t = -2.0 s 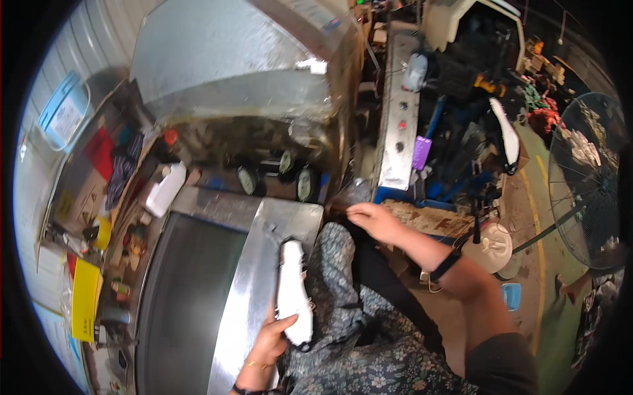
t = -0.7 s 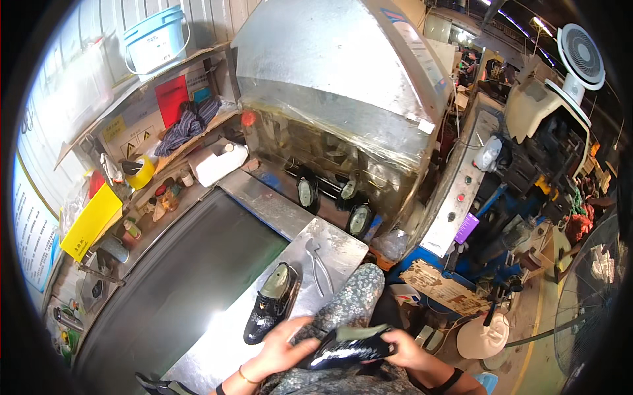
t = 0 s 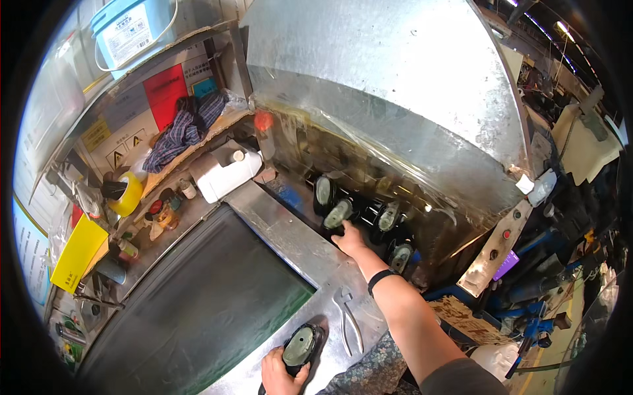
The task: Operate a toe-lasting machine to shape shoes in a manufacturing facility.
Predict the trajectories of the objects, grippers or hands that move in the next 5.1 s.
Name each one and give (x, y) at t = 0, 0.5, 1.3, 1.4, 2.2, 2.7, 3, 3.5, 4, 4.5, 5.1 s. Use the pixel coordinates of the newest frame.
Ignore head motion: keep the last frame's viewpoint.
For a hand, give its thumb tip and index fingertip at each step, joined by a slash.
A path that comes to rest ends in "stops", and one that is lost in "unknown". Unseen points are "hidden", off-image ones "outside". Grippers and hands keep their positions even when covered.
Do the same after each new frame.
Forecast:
black glossy loafer on a last: (300, 351) (358, 346) (580, 279) (580, 280) hidden hidden hidden hidden hidden hidden hidden
left hand: (306, 366)/(281, 349) (328, 355)/(329, 336) (347, 389)/(352, 390) (354, 392)/(358, 393) outside outside outside (389, 351)/(401, 352) (402, 374)/(402, 356) (388, 377)/(386, 359) (364, 350)/(370, 346)
right hand: (329, 238)/(340, 219) (356, 384)/(375, 334) (574, 297)/(585, 274) (572, 295)/(583, 273) unknown

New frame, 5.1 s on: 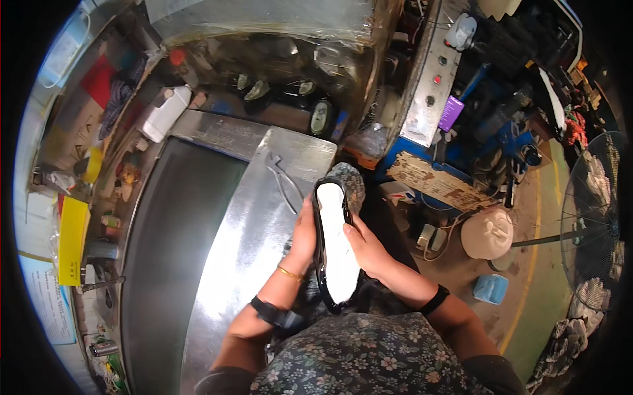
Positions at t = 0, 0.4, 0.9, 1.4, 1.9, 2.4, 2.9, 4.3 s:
black glossy loafer on a last: (549, 102) (549, 102) (549, 102) (549, 102) (549, 102) (510, 128) (324, 272) (286, 91)
black glossy loafer on a last: (336, 244) (317, 254) (329, 249) (315, 259) (247, 228) (253, 232) (253, 232) (511, 125)
left hand: (305, 202)/(316, 202) (317, 234)/(302, 212) (315, 173)/(332, 190) (327, 266)/(308, 245) (287, 275)/(260, 253) (340, 261)/(339, 244) (321, 211)/(327, 235) (342, 255)/(348, 236)
right hand: (344, 228)/(342, 214) (333, 240)/(339, 217) (348, 168)/(337, 185) (330, 178)/(306, 198) (500, 106)/(501, 92) (501, 164)/(522, 136) (379, 242)/(358, 221) (495, 175)/(513, 135)

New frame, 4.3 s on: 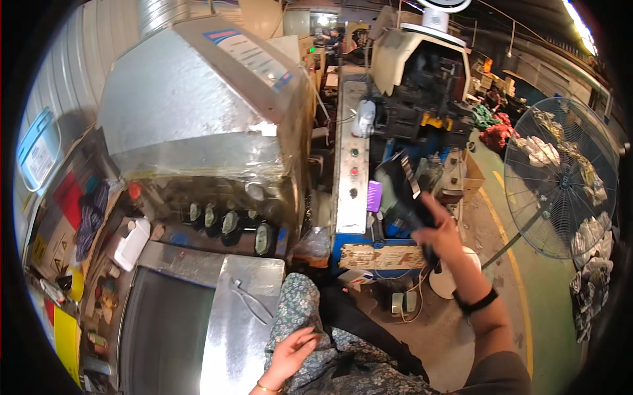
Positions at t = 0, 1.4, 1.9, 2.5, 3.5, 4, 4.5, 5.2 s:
black glossy loafer on a last: (405, 200) hidden hidden (458, 124) (458, 124) (458, 124) (454, 140) (414, 192)
left hand: (314, 345)/(314, 330) (236, 361)/(231, 354) outside (93, 281)/(72, 288) unknown
right hand: (416, 238)/(421, 198) (377, 183)/(369, 169) unknown

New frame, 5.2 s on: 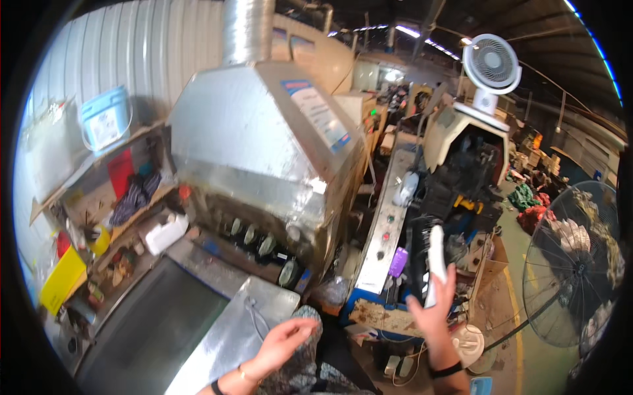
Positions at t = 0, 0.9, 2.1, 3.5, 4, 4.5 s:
black glossy loafer on a last: (428, 265) (351, 381) (231, 322) (228, 231) stops
left hand: (306, 329)/(312, 320) (349, 377)/(350, 369) (231, 337)/(232, 329) (155, 363)/(149, 357) unknown
right hand: (414, 300)/(433, 275) (347, 382)/(345, 359) (283, 364)/(278, 358) (277, 360)/(272, 358) stops

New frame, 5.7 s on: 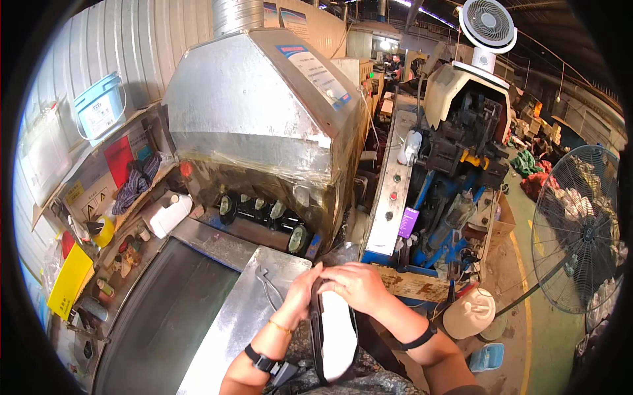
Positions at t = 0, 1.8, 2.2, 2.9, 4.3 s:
black glossy loafer on a last: (334, 331) (316, 338) (314, 332) (304, 333) (485, 192)
left hand: (317, 266)/(329, 273) (316, 313)/(310, 299) (296, 299)/(299, 304) (286, 287)/(308, 294) (317, 345)/(320, 340)
right hand: (323, 292)/(325, 276) (324, 324)/(323, 327) (320, 318)/(327, 307) (326, 287)/(317, 300) (478, 214)/(486, 190)

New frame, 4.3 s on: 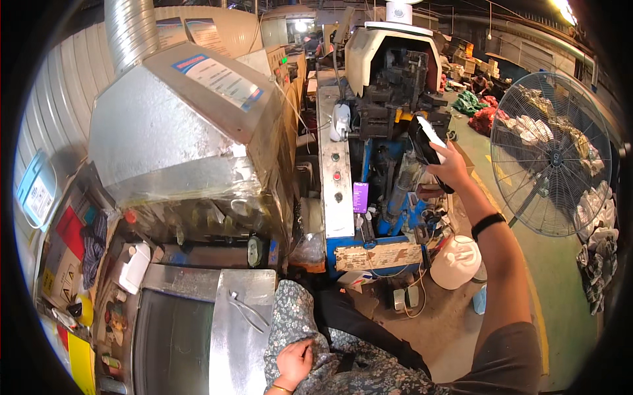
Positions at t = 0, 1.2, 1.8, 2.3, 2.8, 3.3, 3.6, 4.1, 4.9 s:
black glossy loafer on a last: (430, 146) hidden hidden hidden hidden hidden hidden hidden (425, 164)
black glossy loafer on a last: hidden hidden hidden outside (376, 331) (360, 348) (353, 349) (329, 348) (302, 352)
left hand: (310, 350)/(311, 344) (246, 392)/(242, 385) unknown

